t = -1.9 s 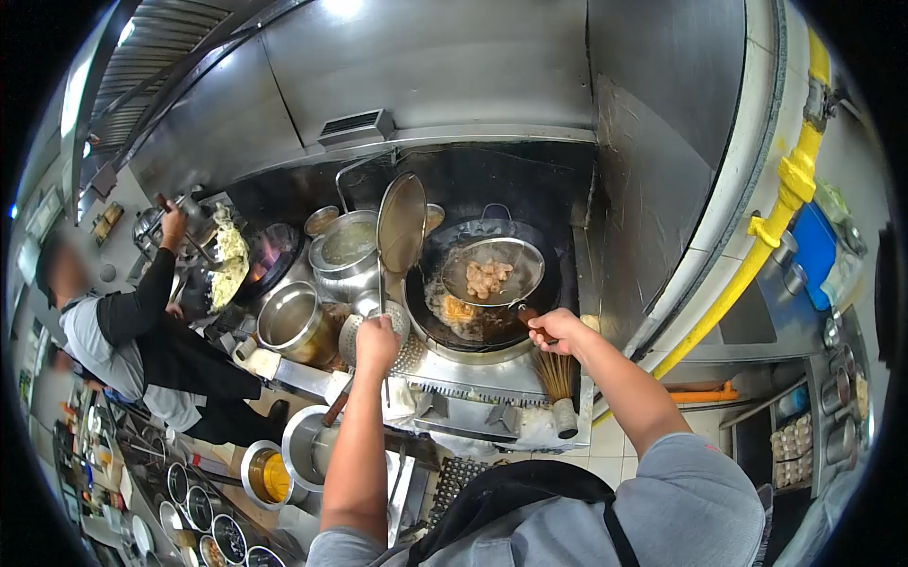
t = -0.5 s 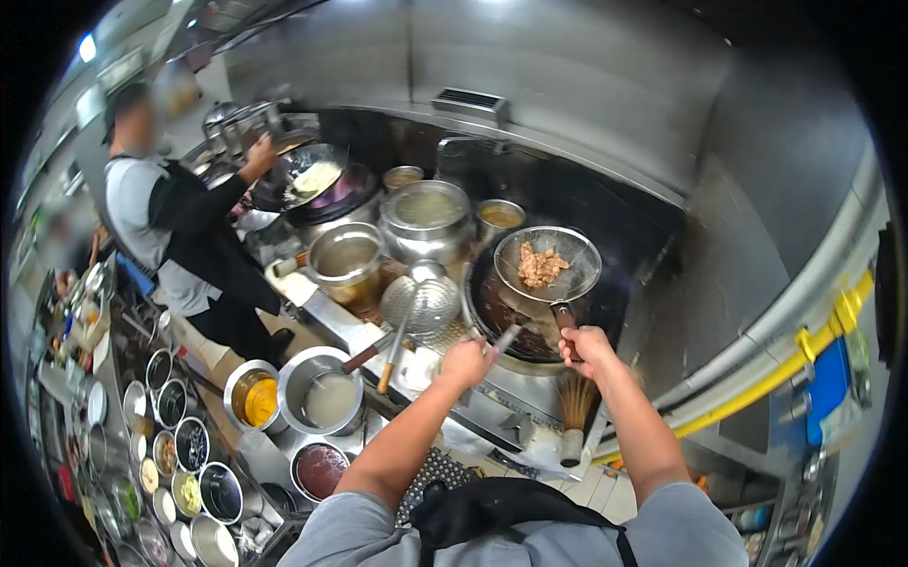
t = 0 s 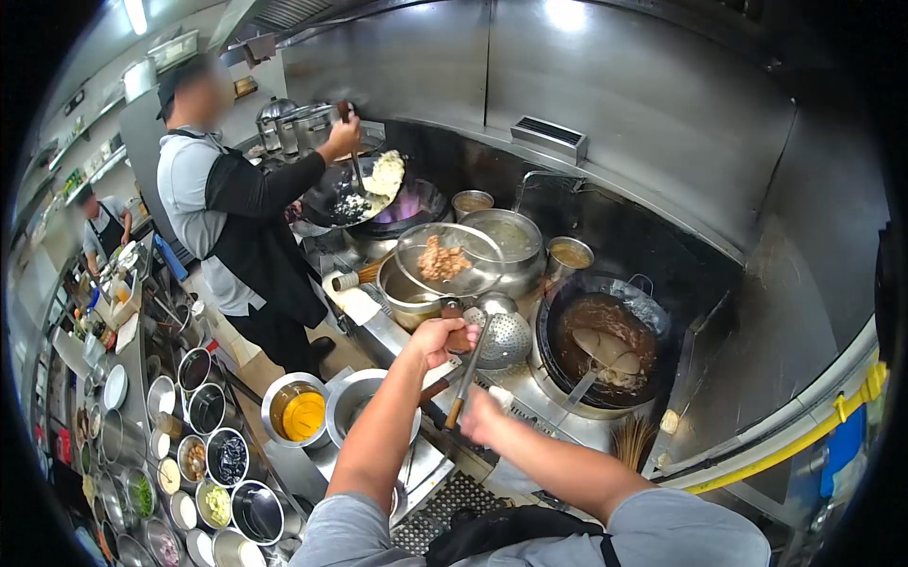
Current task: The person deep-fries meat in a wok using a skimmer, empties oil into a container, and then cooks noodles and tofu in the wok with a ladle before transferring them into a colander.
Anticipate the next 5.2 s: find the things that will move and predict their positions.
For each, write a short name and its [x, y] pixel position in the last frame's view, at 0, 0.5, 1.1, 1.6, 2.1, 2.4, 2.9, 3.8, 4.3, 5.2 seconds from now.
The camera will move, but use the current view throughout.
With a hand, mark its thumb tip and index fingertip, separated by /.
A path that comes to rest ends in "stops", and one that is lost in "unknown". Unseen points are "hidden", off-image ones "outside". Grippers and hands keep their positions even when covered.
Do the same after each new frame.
mesh strainer with wooden handle: [450, 261] [423, 272] [473, 255] [458, 264] [449, 230] [463, 255] [416, 268] stops
fine mesh skimmer with wire handle: [607, 352] [607, 352] [607, 352] [607, 352] [607, 352] [607, 352] hidden hidden hidden [607, 318]
long steel ladle: [495, 306] [516, 283] [467, 256] [448, 252] [474, 229] [466, 257] [445, 258] outside outside [668, 344]
fried meat pieces: [443, 261] [408, 266] [461, 244] [445, 237] [464, 221] [475, 237] [360, 326] hidden hidden hidden
left hand: [462, 320]/[470, 323] [422, 325]/[427, 331] [460, 313]/[458, 317] [434, 334]/[435, 336] [438, 307]/[437, 310] [431, 306]/[431, 311] [379, 321]/[394, 331] outside outside [552, 376]/[546, 384]
right hand: [469, 376]/[458, 386] [477, 367]/[481, 371] [540, 318]/[530, 325] [539, 333]/[513, 333] [527, 326]/[519, 325] [538, 308]/[522, 315] [589, 372]/[543, 372] outside outside [672, 462]/[673, 452]

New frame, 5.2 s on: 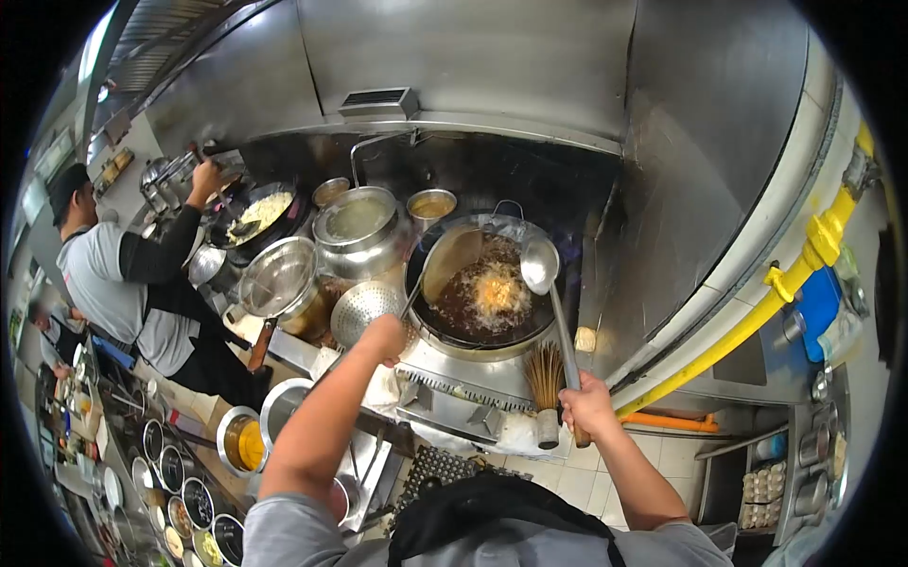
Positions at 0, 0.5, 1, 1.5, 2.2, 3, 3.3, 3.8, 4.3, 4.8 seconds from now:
fine mesh skimmer with wire handle: [451, 261] [436, 286] [427, 290] [422, 291] [436, 287] [430, 283] [434, 285] stops
long steel ladle: [539, 264] [488, 256] [482, 262] [460, 267] [466, 259] [456, 259] [472, 274] [460, 264] [451, 262] [447, 268]
golden fried slab of meat: [495, 292] [495, 292] [471, 280] [465, 280] [468, 278] [462, 279] [460, 274] [454, 273] [461, 280] [455, 281]
left hand: [401, 340]/[399, 349] [421, 339]/[409, 342] [403, 347]/[407, 352] [411, 350]/[414, 355] [428, 346]/[427, 352] [425, 349]/[423, 355] stops
right hand: [563, 396]/[563, 383] [502, 388]/[503, 379] [539, 388]/[545, 363] [480, 389]/[482, 378] [472, 374]/[481, 366] [485, 382]/[493, 362] [497, 397]/[506, 380] [492, 380]/[499, 361] [485, 377]/[488, 362] [487, 374]/[493, 356]

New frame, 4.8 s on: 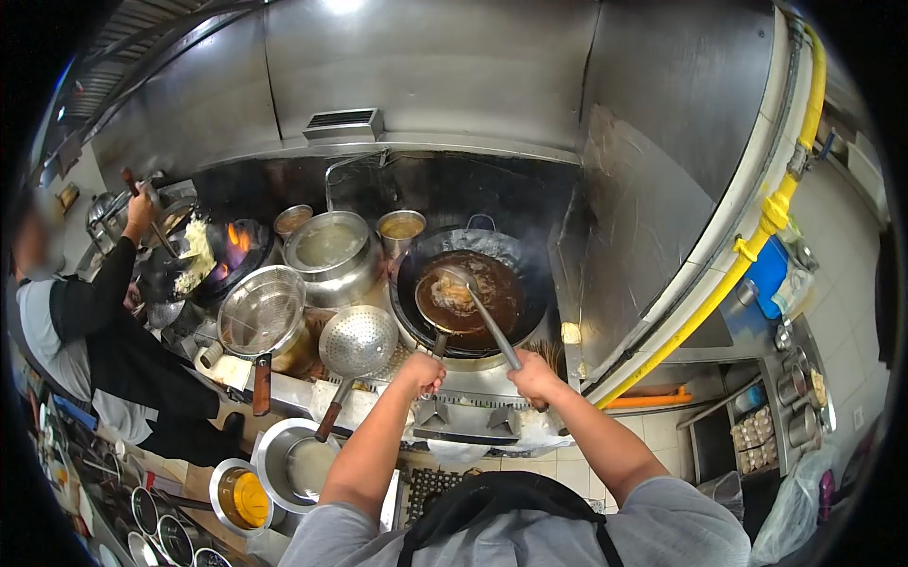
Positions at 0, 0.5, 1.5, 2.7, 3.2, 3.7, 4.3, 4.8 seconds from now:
fine mesh skimmer with wire handle: [454, 301] [457, 305] [457, 295] [455, 293] [455, 290] [456, 291] [454, 297] [459, 273]
long steel ladle: [455, 279] [446, 271] [461, 295] [479, 296] [478, 278] [482, 284] [457, 283] [486, 254]
golden fried slab of meat: [453, 293] [467, 292] [468, 284] [457, 286] [453, 289] [457, 293] [452, 295] [459, 268]
right hand: [511, 373]/[510, 356] [507, 363]/[503, 352] [533, 394]/[532, 372] [548, 390]/[545, 372] [553, 376]/[549, 358] [559, 365]/[555, 353] [536, 368]/[530, 350] [536, 329]/[532, 331]

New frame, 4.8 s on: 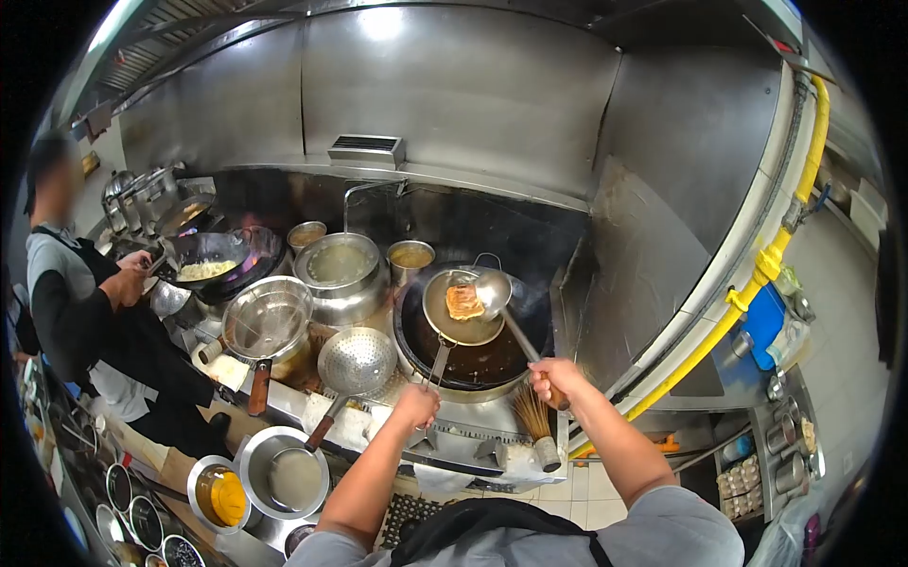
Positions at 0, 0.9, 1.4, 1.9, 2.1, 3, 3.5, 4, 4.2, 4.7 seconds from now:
fine mesh skimmer with wire handle: [463, 308] [459, 314] [275, 303] [265, 316] stops
long steel ladle: [491, 291] [467, 311] [447, 299] [302, 537] hidden hidden [459, 338] [528, 297] [527, 276] [477, 241]
golden fried slab of meat: [464, 302] [464, 308] [442, 298] outside hidden hidden hidden hidden hidden hidden
white folded cloth: [380, 424] [380, 424] [380, 424] [380, 424] [380, 424] [380, 424] [380, 424] [388, 414] [387, 399] [462, 388]
left hand: [439, 396]/[440, 400] [421, 392]/[423, 399] [252, 407]/[255, 424] unknown
right hand: [531, 366]/[527, 367] [543, 369]/[532, 374] [562, 373]/[537, 376] [501, 492]/[523, 498] outside unknown

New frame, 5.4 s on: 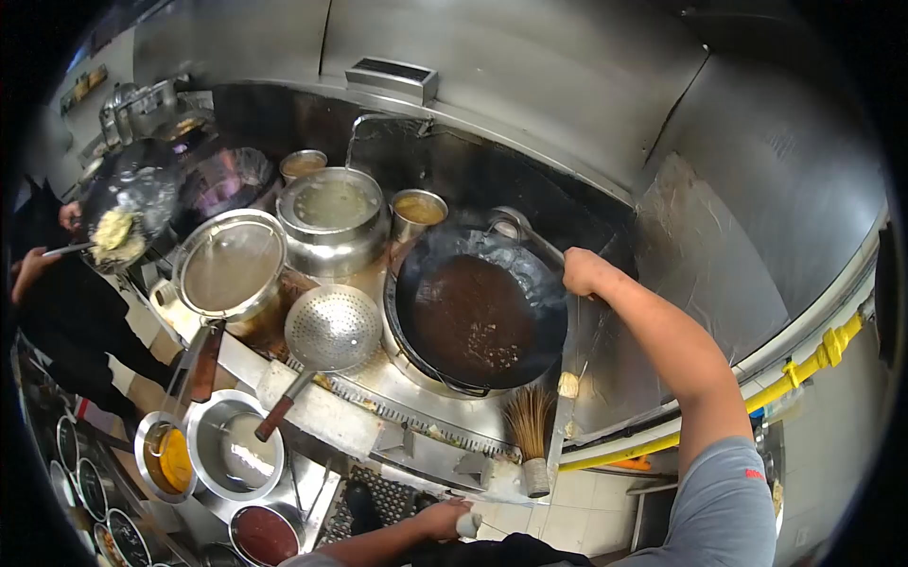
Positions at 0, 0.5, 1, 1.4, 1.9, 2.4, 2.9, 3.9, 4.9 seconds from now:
long steel ladle: [508, 224] [518, 227] [518, 217] [507, 232] [464, 202] [318, 169] [238, 169] [209, 174] [199, 177]
white folded cloth: [467, 523] [445, 466] [457, 383] [462, 407] [423, 425] [310, 437] [256, 429] [247, 410] [259, 372]
black wok: [480, 306] [480, 306] [481, 306] [480, 320] [445, 315] [348, 298] [310, 291] [302, 273] [306, 247]
left hand: [468, 523]/[474, 510] [448, 453]/[456, 456] [464, 374]/[477, 377] [463, 392]/[469, 394] [416, 409]/[431, 406] [298, 413]/[323, 405] [246, 402]/[272, 399] [235, 384]/[266, 376] [245, 342]/[274, 329]
right hand: [579, 284]/[578, 288] [580, 282]/[582, 285] [583, 276]/[582, 277] [597, 271]/[590, 271] [580, 236]/[592, 237] [467, 164]/[479, 155] [360, 141]/[374, 134] [322, 123]/[334, 114] [307, 105]/[322, 90]

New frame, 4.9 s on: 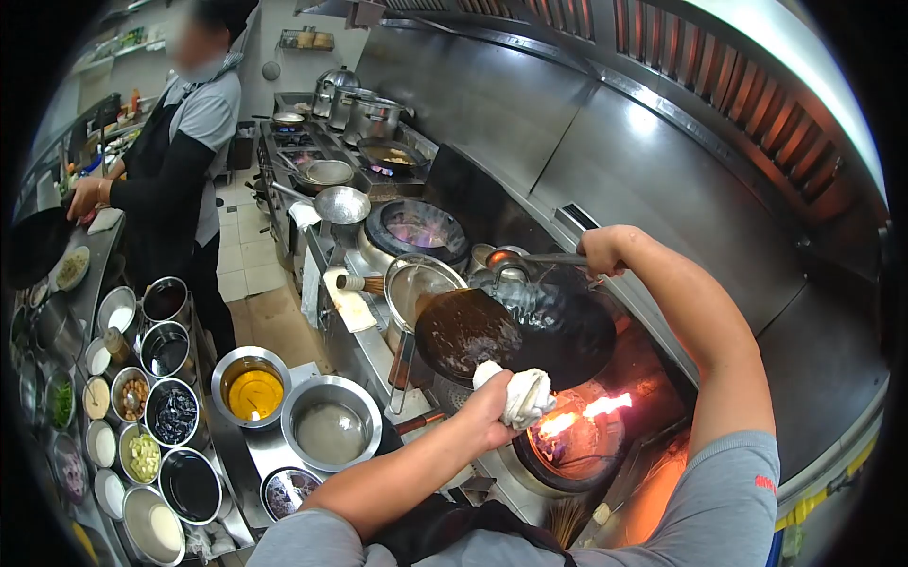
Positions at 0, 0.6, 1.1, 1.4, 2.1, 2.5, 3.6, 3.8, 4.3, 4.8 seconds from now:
long steel ladle: [508, 265] [500, 251] [494, 219] [502, 184] [586, 291] [534, 303] [584, 451] [581, 462] [579, 467] [585, 462]
white folded cloth: [521, 394] [531, 373] [502, 362] [473, 386] [521, 465] [532, 464] [456, 560] [467, 561] [473, 563] [491, 519]
black wok: [514, 335] [520, 318] [519, 291] [517, 276] [565, 426] [578, 429] stops
left hand: [512, 375]/[538, 378] [521, 354]/[547, 355] [492, 341]/[510, 339] [465, 366]/[489, 366] [527, 459]/[529, 466] [541, 456]/[541, 465] [461, 553]/[466, 559] [468, 555]/[475, 561] [484, 562]/[484, 563] [490, 517]/[515, 510]
right hand: [594, 278]/[602, 273] [574, 258]/[584, 252] [572, 221]/[566, 219] [597, 201]/[587, 197] [587, 338]/[590, 343] [547, 334]/[549, 338] [617, 512]/[608, 511] [619, 521]/[605, 520] stops

